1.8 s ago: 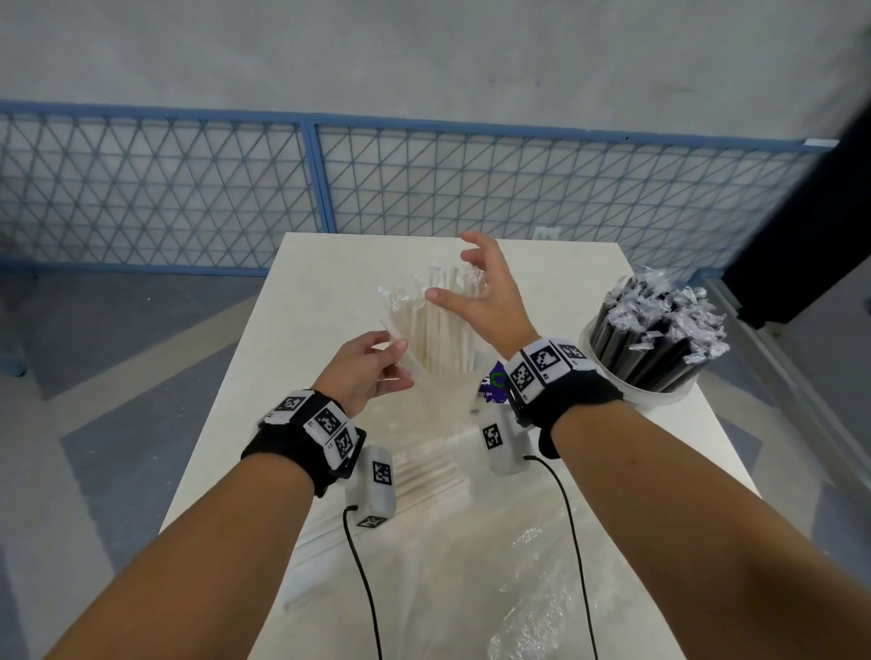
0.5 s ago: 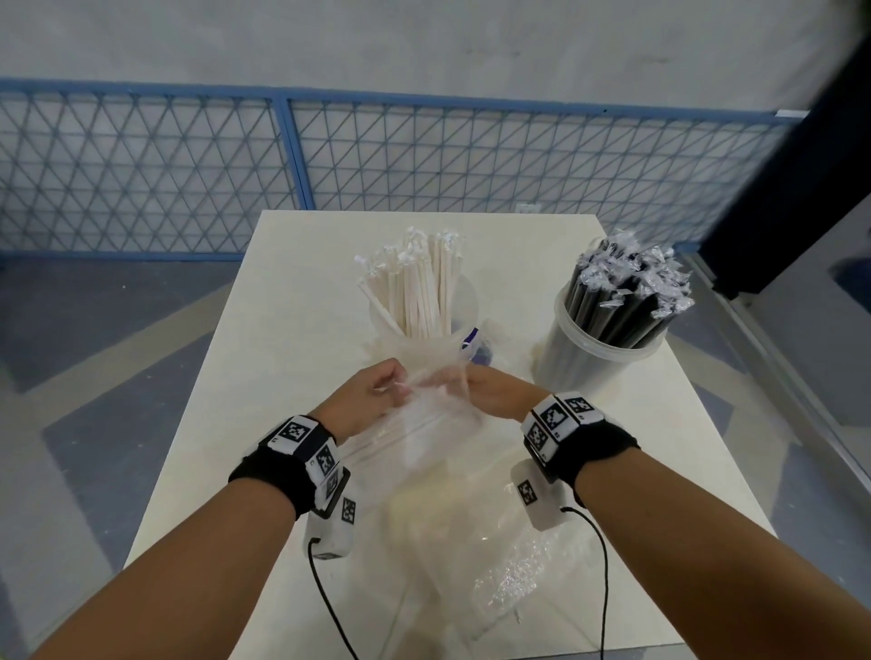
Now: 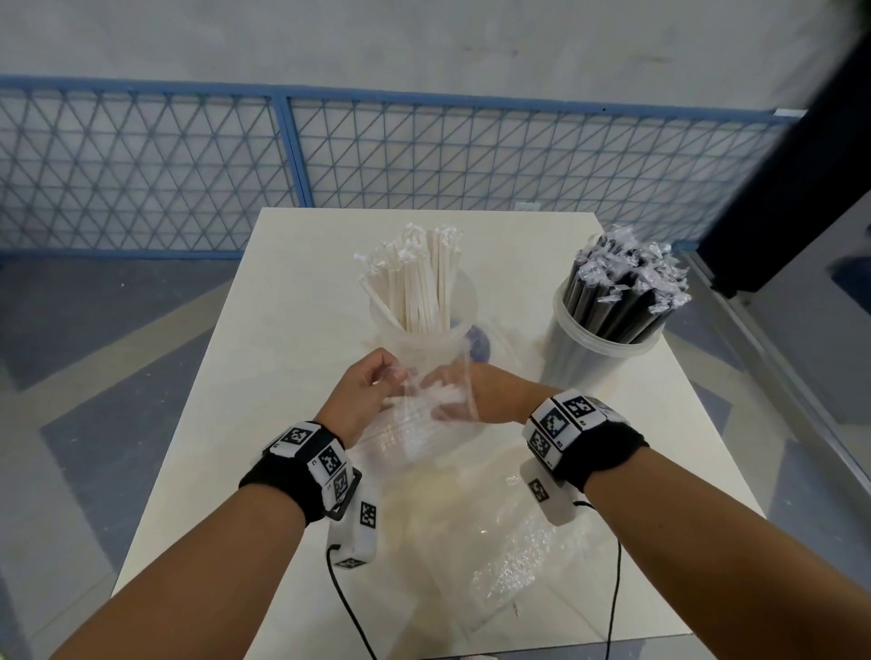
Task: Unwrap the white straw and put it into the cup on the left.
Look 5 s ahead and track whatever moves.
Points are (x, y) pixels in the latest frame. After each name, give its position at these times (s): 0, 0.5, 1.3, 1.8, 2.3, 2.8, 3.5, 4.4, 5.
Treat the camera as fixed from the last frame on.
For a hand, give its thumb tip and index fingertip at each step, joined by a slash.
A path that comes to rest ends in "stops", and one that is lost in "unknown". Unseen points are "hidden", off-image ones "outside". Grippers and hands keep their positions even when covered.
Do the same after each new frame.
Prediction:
clear plastic straw bag: (408, 429) (399, 438) (401, 443) (399, 444) (396, 450) (382, 454) (382, 454) (392, 426) (405, 427)
bunch of white wrapped straws: hidden (420, 403) (448, 368) (473, 341) (554, 237) (528, 211) hidden hidden hidden
left hand: (404, 368)/(399, 379) (404, 374)/(403, 384) (430, 429)/(433, 404) (424, 431)/(422, 401) (397, 429)/(390, 400) (395, 312)/(363, 296) (398, 344)/(363, 313) (394, 392)/(391, 396) (405, 363)/(402, 374)
right hand: (430, 416)/(424, 392) (454, 384)/(462, 390) (492, 294)/(508, 307) (501, 274)/(492, 298) (559, 163)/(554, 187) (546, 143)/(536, 169) (460, 247)/(479, 233) (442, 406)/(439, 384) (449, 399)/(437, 390)

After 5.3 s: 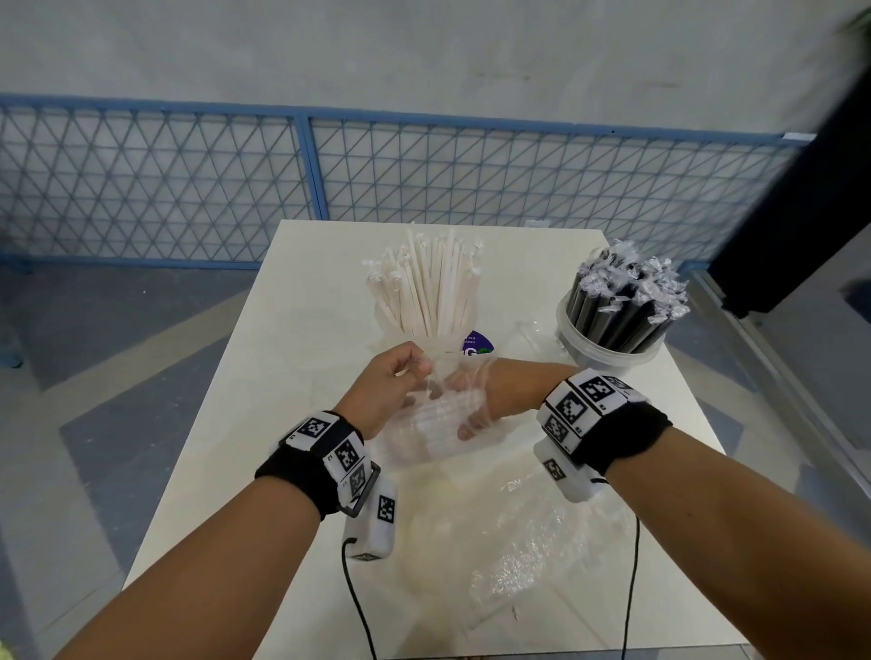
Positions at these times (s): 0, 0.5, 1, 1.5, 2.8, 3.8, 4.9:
clear plastic straw bag: (419, 429) (403, 424) (403, 436) (399, 441) (373, 488) (373, 488) (408, 433)
bunch of white wrapped straws: hidden (431, 396) (447, 344) (468, 333) (457, 277) (448, 289) hidden
left hand: (431, 359)/(425, 374) (421, 383)/(409, 388) (429, 413)/(429, 390) (431, 416)/(427, 389) (403, 316)/(385, 295) (405, 319)/(403, 292) (414, 410)/(409, 411)
right hand: (465, 423)/(437, 384) (477, 389)/(458, 376) (488, 317)/(488, 279) (493, 266)/(486, 278) (426, 272)/(465, 248) (416, 278)/(450, 235) (456, 398)/(438, 396)

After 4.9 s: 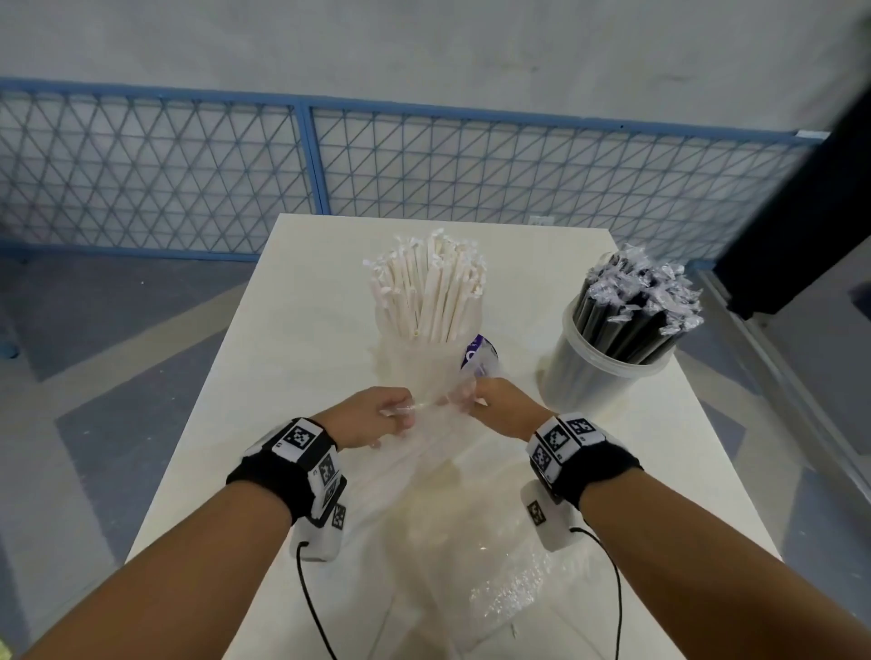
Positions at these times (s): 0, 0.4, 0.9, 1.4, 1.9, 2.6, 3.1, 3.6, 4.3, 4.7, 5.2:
clear plastic straw bag: (406, 442) (419, 431) (422, 441) (419, 447) (414, 457) (409, 438) (404, 444) (396, 468) (370, 497) stops
bunch of white wrapped straws: hidden hidden hidden hidden (450, 407) (453, 349) (481, 323) (559, 252) (454, 276) hidden hidden
left hand: (412, 420)/(407, 420) (421, 391)/(417, 395) (433, 374)/(432, 390) (424, 375)/(419, 393) (445, 452)/(443, 389) (441, 402)/(442, 383) (432, 417)/(437, 392) (401, 455)/(415, 431) (388, 330)/(373, 308) (391, 325)/(384, 311) (382, 319)/(387, 314)
right hand: (456, 407)/(437, 404) (471, 405)/(475, 404) (454, 451)/(450, 417) (455, 435)/(438, 417) (496, 397)/(471, 387) (460, 329)/(462, 309) (467, 299)/(463, 297) (547, 204)/(545, 219) (423, 291)/(455, 260) (429, 217)/(431, 193) (436, 247)/(436, 223)

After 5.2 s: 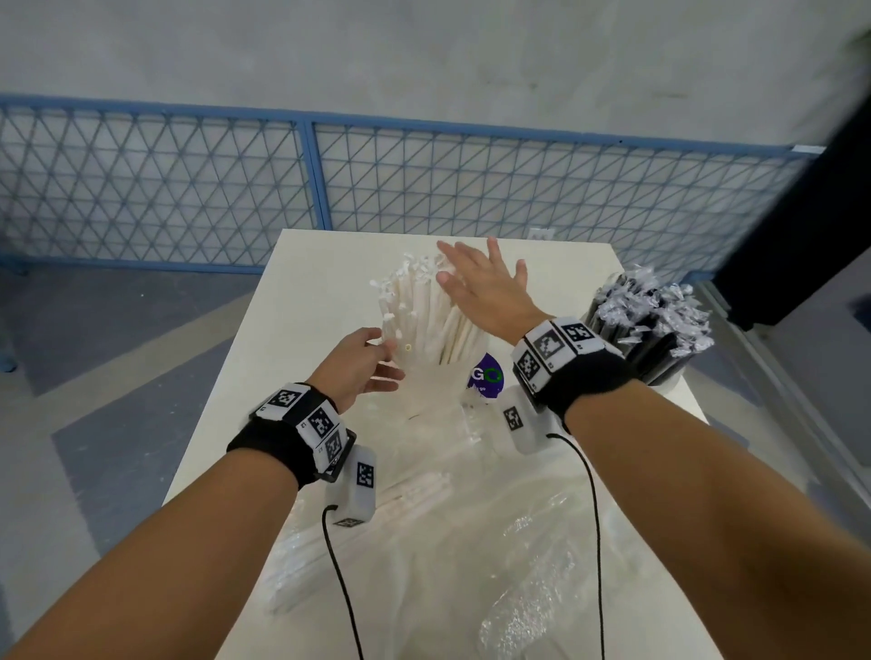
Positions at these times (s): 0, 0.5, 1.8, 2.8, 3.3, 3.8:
clear plastic straw bag: (381, 524) (420, 469) (421, 458) (414, 465) (419, 450) (411, 461)
bunch of white wrapped straws: hidden hidden hidden (432, 409) (428, 403) (450, 379)
left hand: (389, 340)/(394, 334) (400, 445)/(398, 448) (441, 402)/(434, 411) (427, 446)/(425, 446) (459, 445)/(463, 404) (432, 456)/(432, 418)
right hand: (444, 268)/(443, 243) (495, 405)/(482, 411) (441, 468)/(421, 436) (467, 368)/(465, 385) (432, 353)/(448, 365) (511, 290)/(516, 312)

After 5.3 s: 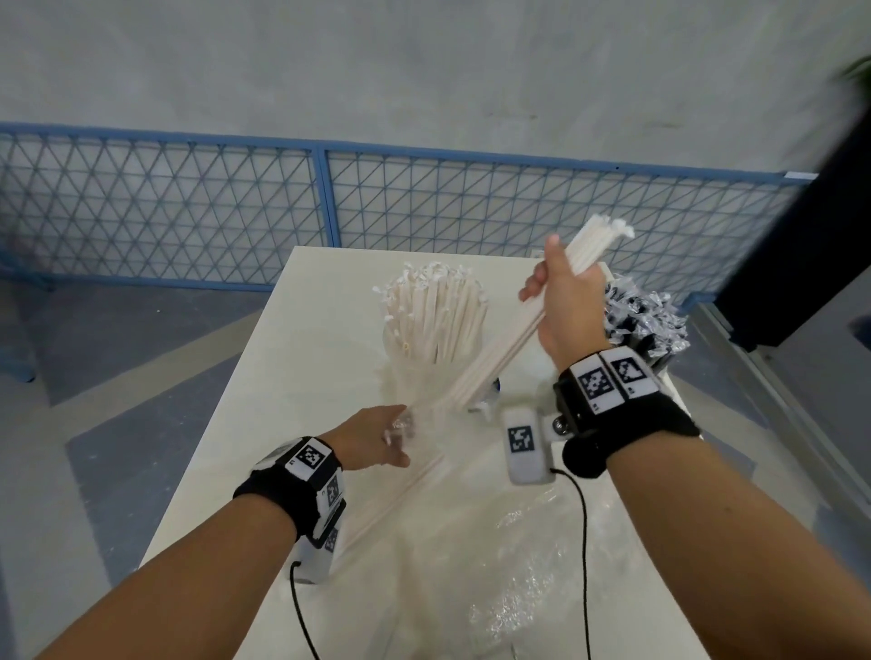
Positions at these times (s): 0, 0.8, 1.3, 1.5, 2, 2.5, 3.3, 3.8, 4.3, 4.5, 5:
clear plastic straw bag: (397, 476) (367, 501) (367, 501) (367, 501) (367, 501) (367, 501) (367, 501) (367, 501) (367, 501) (367, 501) (409, 440)
bunch of white wrapped straws: (533, 313) (466, 305) (462, 310) (462, 308) (453, 298) (450, 299) hidden hidden hidden hidden hidden
left hand: (410, 462)/(415, 435) (411, 365)/(379, 318) (437, 342)/(404, 283) (432, 341)/(410, 284) (432, 334)/(416, 284) (421, 338)/(400, 315) (407, 338)/(390, 305) (398, 349)/(400, 325) (401, 375)/(384, 348) (397, 441)/(382, 423) (434, 412)/(427, 410)
right hand: (549, 238)/(551, 252) (439, 275)/(460, 273) (423, 340)/(459, 277) (424, 333)/(444, 296) (409, 314)/(444, 242) (427, 302)/(430, 287) (419, 276)/(426, 255) (365, 310)/(359, 285) (475, 267)/(479, 260) (491, 355)/(487, 365) (443, 438)/(442, 427)

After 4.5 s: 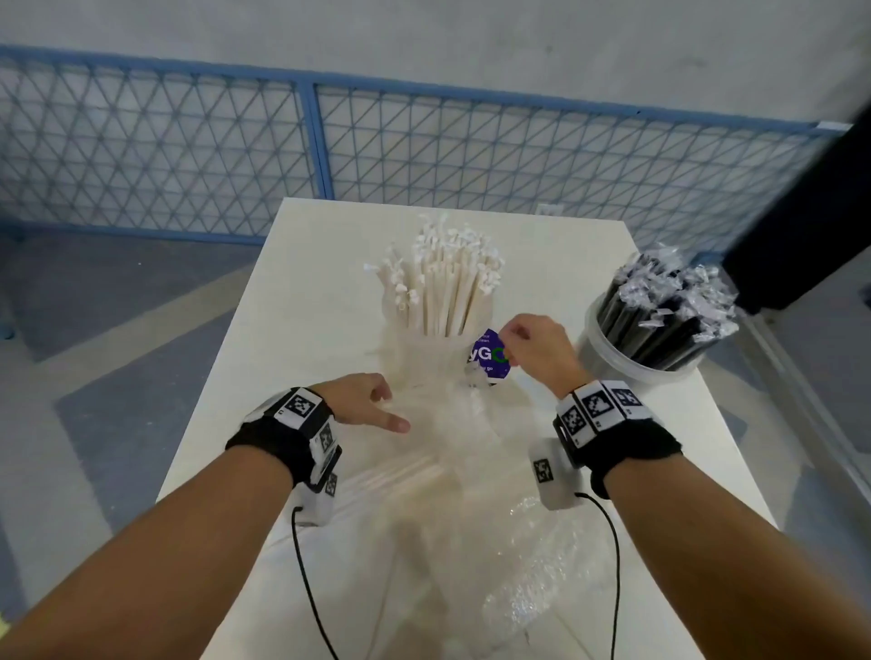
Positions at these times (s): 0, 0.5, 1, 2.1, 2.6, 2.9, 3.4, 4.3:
clear plastic straw bag: (381, 483) (420, 425) (448, 427) (439, 427) (419, 457) (392, 486) stops
bunch of white wrapped straws: (361, 495) hidden hidden (480, 344) (564, 303) (595, 257) (560, 230) (522, 224)
left hand: (407, 425)/(389, 403) (449, 397)/(442, 396) (476, 387)/(472, 386) (471, 407)/(465, 365) (415, 453)/(415, 429) (400, 468)/(391, 423) (409, 312)/(373, 282) (410, 326)/(401, 286)
right hand: (510, 332)/(505, 342) (456, 422)/(454, 408) (470, 452)/(463, 416) (485, 308)/(468, 330) (552, 248)/(571, 255) (567, 196)/(574, 200) (559, 173)/(573, 182) (522, 165)/(517, 175)

